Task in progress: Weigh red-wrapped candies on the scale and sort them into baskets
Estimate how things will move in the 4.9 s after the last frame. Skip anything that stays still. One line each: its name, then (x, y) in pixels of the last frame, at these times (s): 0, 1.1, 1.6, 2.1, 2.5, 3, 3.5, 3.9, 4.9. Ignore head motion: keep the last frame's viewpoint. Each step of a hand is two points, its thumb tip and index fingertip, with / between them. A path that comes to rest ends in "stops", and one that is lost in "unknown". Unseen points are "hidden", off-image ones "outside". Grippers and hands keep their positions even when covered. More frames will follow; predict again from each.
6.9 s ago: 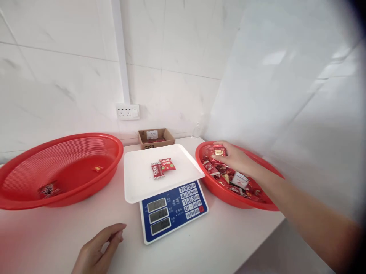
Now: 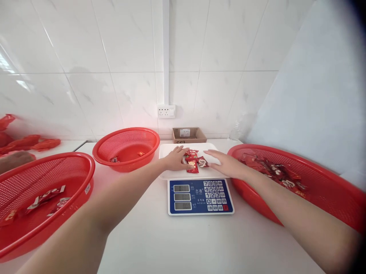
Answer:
red plastic basket: (127, 148) (127, 148) (129, 151) (123, 164) (111, 184) stops
dark red candy with white lettering: (181, 163) (181, 163) (181, 163) (181, 163) (181, 163) (181, 163) (181, 163) (181, 163) (174, 156)
oblong red candy: (180, 153) (180, 153) (180, 153) (180, 153) (180, 153) (180, 153) (180, 153) (183, 153) (175, 147)
left hand: (194, 168)/(189, 148) (135, 161)/(135, 158) (108, 160)/(101, 157) (99, 163)/(94, 152) (122, 177)/(124, 164) (120, 185)/(115, 185) (121, 194)/(117, 194) (181, 166)/(181, 151) (179, 151)/(178, 147)

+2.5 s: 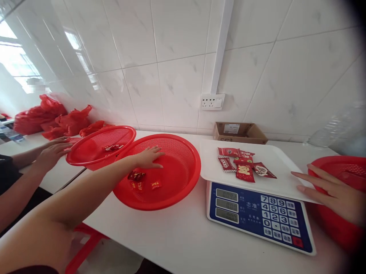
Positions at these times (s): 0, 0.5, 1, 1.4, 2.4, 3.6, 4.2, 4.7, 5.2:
dark red candy with white lettering: (226, 164) (226, 164) (226, 164) (226, 164) (221, 154) (189, 186) stops
red candy with colorful dots: (246, 158) (246, 158) (246, 158) (246, 158) (246, 158) (246, 158) (261, 151) (182, 154) (183, 168)
dark red candy with white emblem: (262, 170) (262, 170) (262, 170) (262, 170) (262, 170) (262, 170) (265, 154) (182, 152) (186, 176)
oblong red candy: (229, 153) (229, 153) (229, 153) (231, 152) (219, 142) hidden hidden hidden hidden
left hand: (161, 164)/(163, 152) (159, 172)/(155, 171) (160, 180)/(158, 179) (232, 168)/(232, 149) (227, 148)/(226, 143) (278, 180)/(262, 150) (271, 154)/(264, 155) (187, 150)/(187, 154) (190, 168)/(179, 159)

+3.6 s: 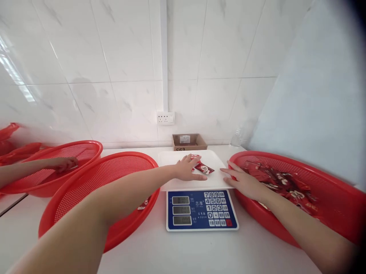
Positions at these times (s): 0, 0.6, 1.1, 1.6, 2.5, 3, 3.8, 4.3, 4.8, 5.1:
red plastic basket: (100, 199) (100, 199) (100, 199) (100, 199) (103, 190) (121, 165) (128, 154) stops
red candy with colorful dots: (196, 158) (201, 157) (140, 171) (144, 185) (149, 157) stops
dark red candy with white emblem: (204, 169) (204, 159) (139, 169) (147, 194) hidden hidden hidden hidden hidden hidden
left hand: (209, 179)/(201, 157) (207, 159)/(204, 160) (143, 167)/(144, 171) (149, 184)/(140, 177) (147, 202)/(154, 185) (154, 174)/(156, 165) (144, 177)/(145, 170) (150, 187)/(151, 182) stops

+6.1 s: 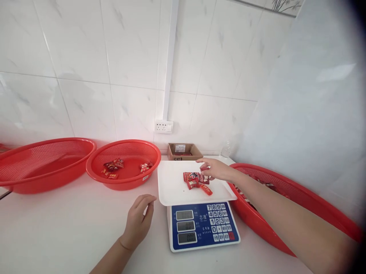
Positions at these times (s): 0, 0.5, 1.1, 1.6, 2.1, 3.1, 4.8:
red and white candy: hidden hidden hidden hidden hidden (254, 180) (192, 193)
right hand: (203, 173)/(195, 163) (207, 177)/(198, 169) (238, 175)/(232, 165) (284, 226)/(277, 214) (262, 206)/(260, 199) (255, 181)/(258, 188) (262, 197)/(265, 199)

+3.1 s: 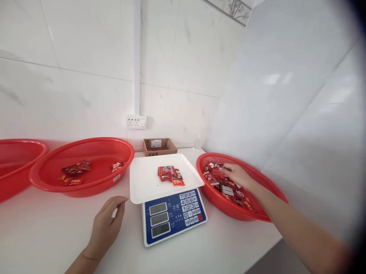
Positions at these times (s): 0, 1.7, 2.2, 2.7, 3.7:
red and white candy: (217, 166) (165, 186) stops
small dark red candy: hidden hidden (227, 170) (224, 169) (147, 178)
right hand: (217, 167)/(220, 172) (223, 179)/(226, 180) (227, 171)/(229, 175) (226, 166)/(226, 165) unknown

